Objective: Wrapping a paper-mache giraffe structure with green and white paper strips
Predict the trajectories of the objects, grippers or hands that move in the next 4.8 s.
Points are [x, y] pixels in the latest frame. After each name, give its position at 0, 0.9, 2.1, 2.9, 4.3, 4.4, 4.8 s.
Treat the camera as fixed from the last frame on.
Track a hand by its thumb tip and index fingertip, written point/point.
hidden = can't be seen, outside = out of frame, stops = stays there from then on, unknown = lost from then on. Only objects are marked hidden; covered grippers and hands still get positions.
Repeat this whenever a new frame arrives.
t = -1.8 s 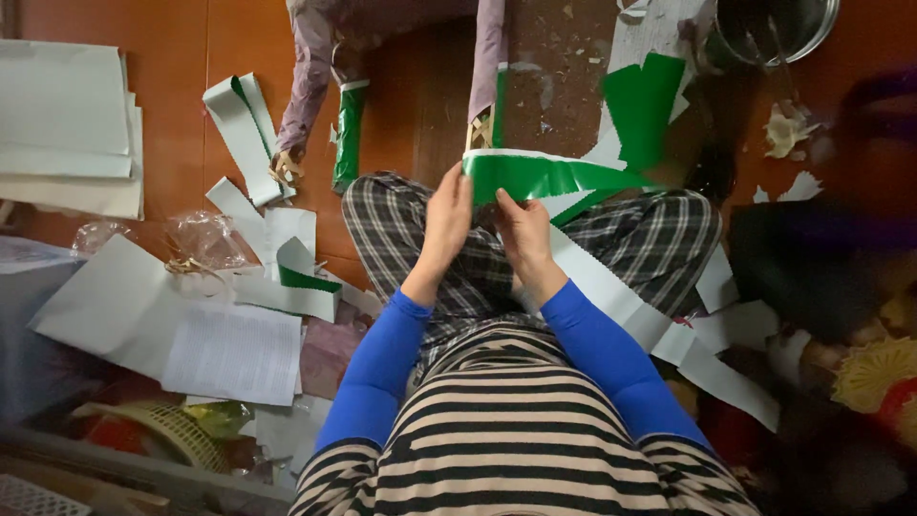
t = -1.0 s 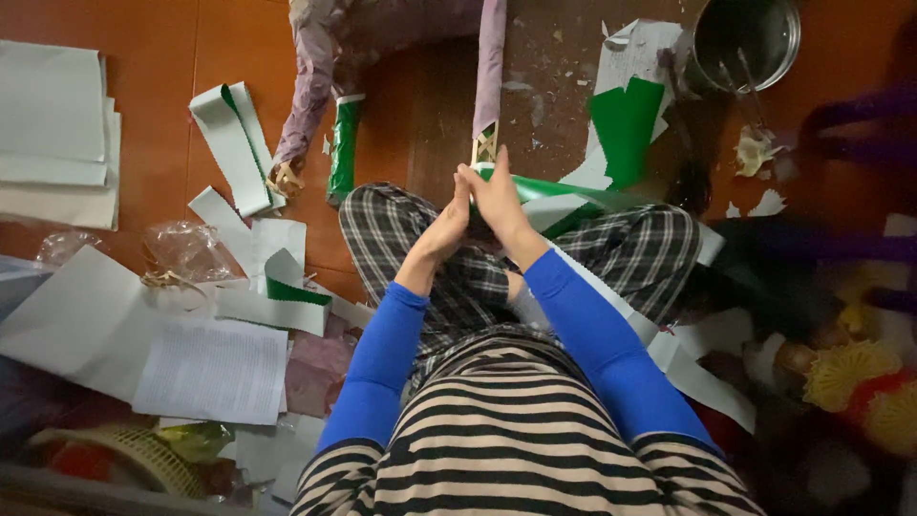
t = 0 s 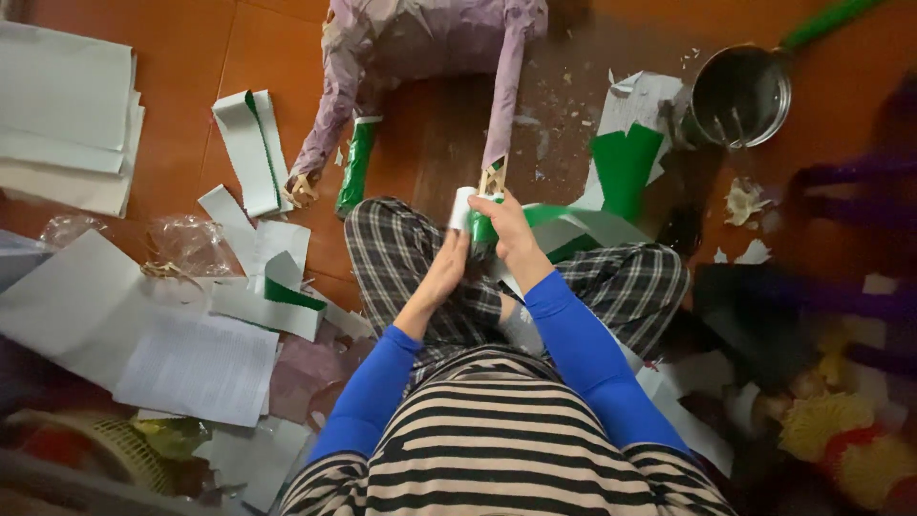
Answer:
green and white paper strip: [552, 225] [554, 179] [489, 190] [503, 173] [481, 192] [478, 189] [516, 69]
left hand: [470, 226]/[471, 224] [526, 195]/[504, 150] [515, 230]/[477, 165] [569, 183]/[603, 117] [514, 227]/[470, 168] [507, 209]/[454, 154] [530, 127]/[529, 60]
right hand: [468, 202]/[484, 187] [508, 186]/[512, 193] [490, 155]/[488, 166] [520, 172]/[531, 163] [467, 183]/[476, 178] [467, 180]/[476, 174] [475, 184]/[501, 157]

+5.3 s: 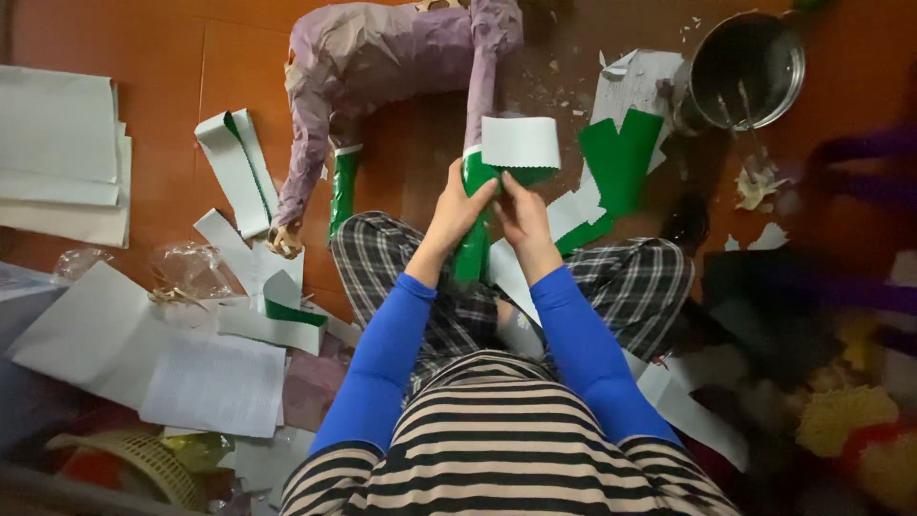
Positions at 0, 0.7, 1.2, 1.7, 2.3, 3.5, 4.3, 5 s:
paper-mache giraffe: [401, 54] [406, 55] [403, 58] [398, 52] [399, 46] [388, 69] [409, 68] [400, 54]
green and white paper strip: [494, 161] [498, 173] [468, 171] [476, 200] [478, 137] [487, 178] [488, 164] [489, 157]
thin glue stick: [728, 119] [728, 119] [728, 119] [728, 119] [728, 119] [728, 143] [474, 202] [706, 105]
left hand: [500, 181]/[470, 156] [502, 197]/[471, 164] [503, 198]/[450, 143] [519, 116]/[506, 39] [490, 147]/[466, 120] [474, 129]/[471, 106] [451, 114]/[461, 98] [459, 106]/[475, 95]
right hand: [505, 173]/[503, 176] [538, 167]/[535, 182] [463, 144]/[471, 148] [487, 155]/[485, 151] [492, 128]/[491, 126] [682, 184]/[698, 161] [533, 214]/[516, 191] [722, 130]/[725, 119]

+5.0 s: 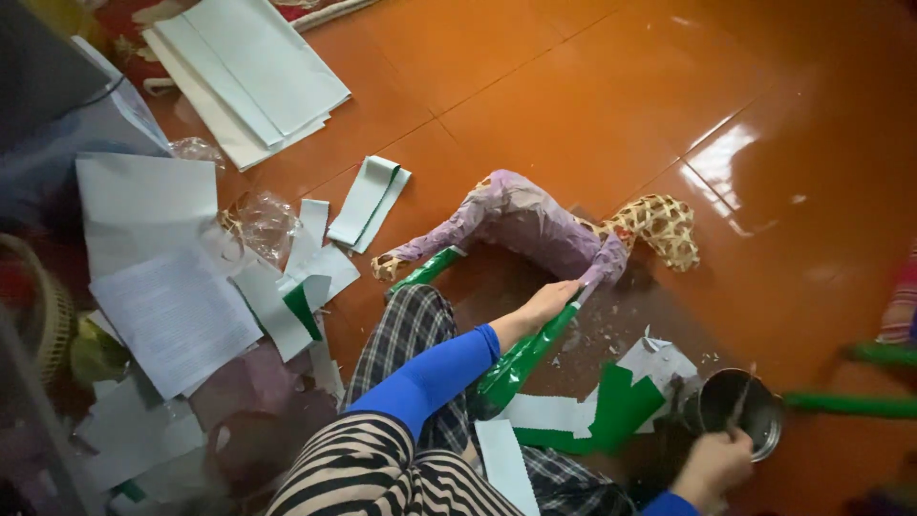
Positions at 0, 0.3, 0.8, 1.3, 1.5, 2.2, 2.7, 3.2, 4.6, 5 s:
paper-mache giraffe: [542, 226] [538, 224] [542, 220] [544, 218] [539, 218] [547, 226] [625, 221] [632, 275] [647, 252] [643, 250]
green and white paper strip: [555, 327] [550, 328] [556, 322] [543, 339] [535, 343] [560, 318] [673, 304] [706, 348] stops
thin glue stick: [741, 401] [722, 404] [736, 432] stops
left hand: [577, 282]/[585, 284] [578, 278]/[586, 289] [577, 263]/[591, 289] [596, 305]/[605, 296] [608, 313]/[590, 313] [395, 233]/[389, 230] [509, 256]/[511, 248] [513, 328]/[515, 320] [548, 334]/[547, 329] [554, 338]/[550, 340]
right hand: [724, 434]/[728, 428] [705, 398]/[721, 391] [577, 292]/[583, 299] [581, 292]/[582, 295] [576, 288]/[576, 289] [518, 386]/[497, 369] [662, 388]/[638, 380] [614, 432]/[607, 432] [561, 351]/[543, 369] [554, 345]/[538, 372]

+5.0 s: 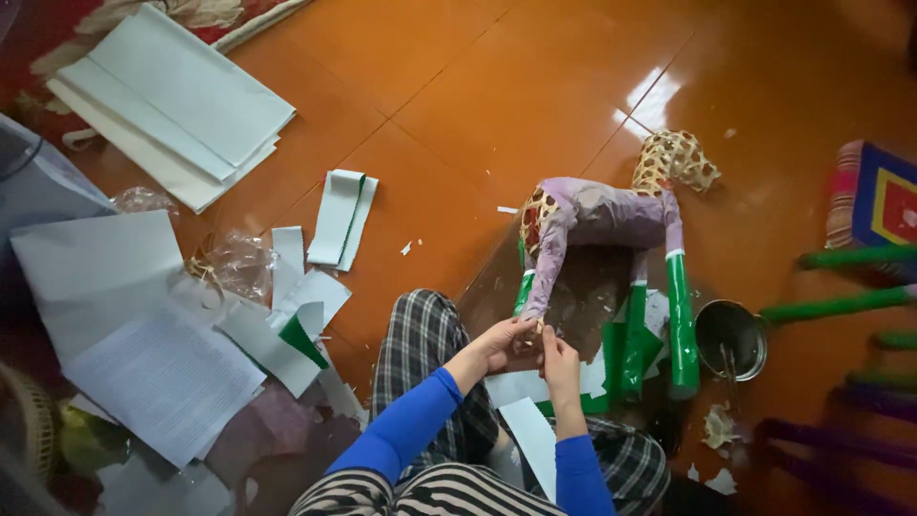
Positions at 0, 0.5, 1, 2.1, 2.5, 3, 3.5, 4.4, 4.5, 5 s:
black paper square: hidden hidden hidden hidden outside outside outside [532, 375] [533, 368] [520, 347]
left hand: [544, 317]/[540, 320] [542, 311]/[537, 320] [534, 300]/[535, 317] [493, 299]/[503, 315] [499, 386]/[501, 381] [491, 393]/[493, 388] [504, 391]/[501, 393] [511, 354]/[511, 349] [508, 345]/[502, 340] [501, 329]/[507, 338]
right hand: [547, 324]/[537, 353] [543, 328]/[531, 349] [538, 322]/[539, 327] [563, 389]/[564, 388] [662, 509]/[656, 509] outside outside [547, 395]/[568, 378] [552, 392]/[566, 383] [545, 370]/[551, 365]

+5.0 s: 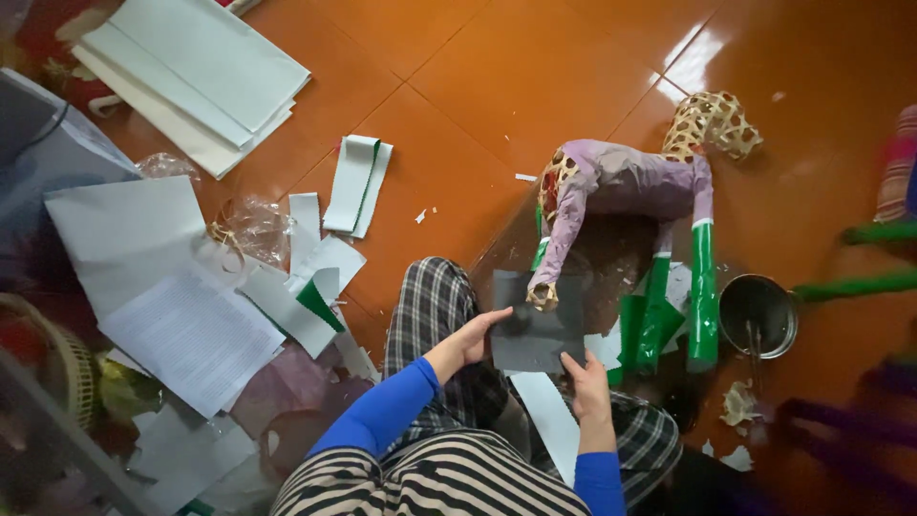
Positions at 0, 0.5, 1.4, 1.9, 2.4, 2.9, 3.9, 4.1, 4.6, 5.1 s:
black paper square: [537, 324] [524, 325] [523, 324] [522, 325] [524, 341] [512, 335] [540, 287] [549, 292] [548, 292] [549, 305]
left hand: [517, 306]/[523, 315] [511, 306]/[511, 313] [515, 302]/[517, 305] [516, 304]/[515, 305] [513, 316]/[510, 319] [510, 297]/[519, 310] [557, 290]/[542, 282] [558, 291]/[543, 284] [560, 283]/[536, 268] [569, 284]/[541, 260]
right hand: [560, 349]/[567, 344] [626, 330]/[624, 315] [787, 383]/[773, 373] [724, 312]/[720, 311] [582, 334]/[598, 317] [570, 333]/[588, 317] [562, 282]/[576, 278] [558, 291]/[574, 277] [553, 287]/[565, 273] [561, 282]/[567, 267]

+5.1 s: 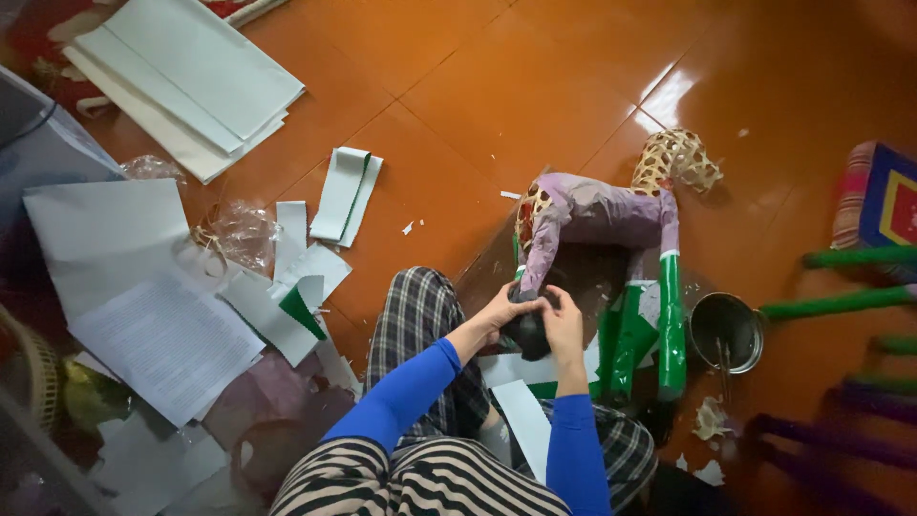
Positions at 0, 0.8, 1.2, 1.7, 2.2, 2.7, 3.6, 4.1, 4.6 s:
paper-mache giraffe: [605, 212] [605, 212] [605, 212] [659, 230] [684, 242] [664, 230] [626, 205] [624, 196] [710, 200]
green and white paper strip: [671, 295] [671, 295] [671, 295] [698, 297] [712, 308] [696, 296] [684, 291] [678, 290] [717, 293]
green and white paper strip: [530, 430] [530, 430] [530, 430] [530, 430] [530, 430] [530, 430] [542, 427] [630, 432] [727, 418]
left hand: [548, 301]/[521, 278] [551, 310]/[535, 296] [551, 310]/[536, 302] [548, 311]/[534, 300] [552, 317]/[541, 306] [547, 315]/[537, 304] [549, 294]/[540, 296] [540, 296]/[530, 292] [538, 308]/[529, 301]
right hand: [540, 299]/[546, 285] [539, 316]/[542, 323] [541, 320]/[547, 322] [542, 322]/[563, 308] [536, 316]/[550, 301] [544, 321]/[548, 311] [555, 388]/[552, 389] [652, 371]/[650, 373] [765, 331]/[769, 329]

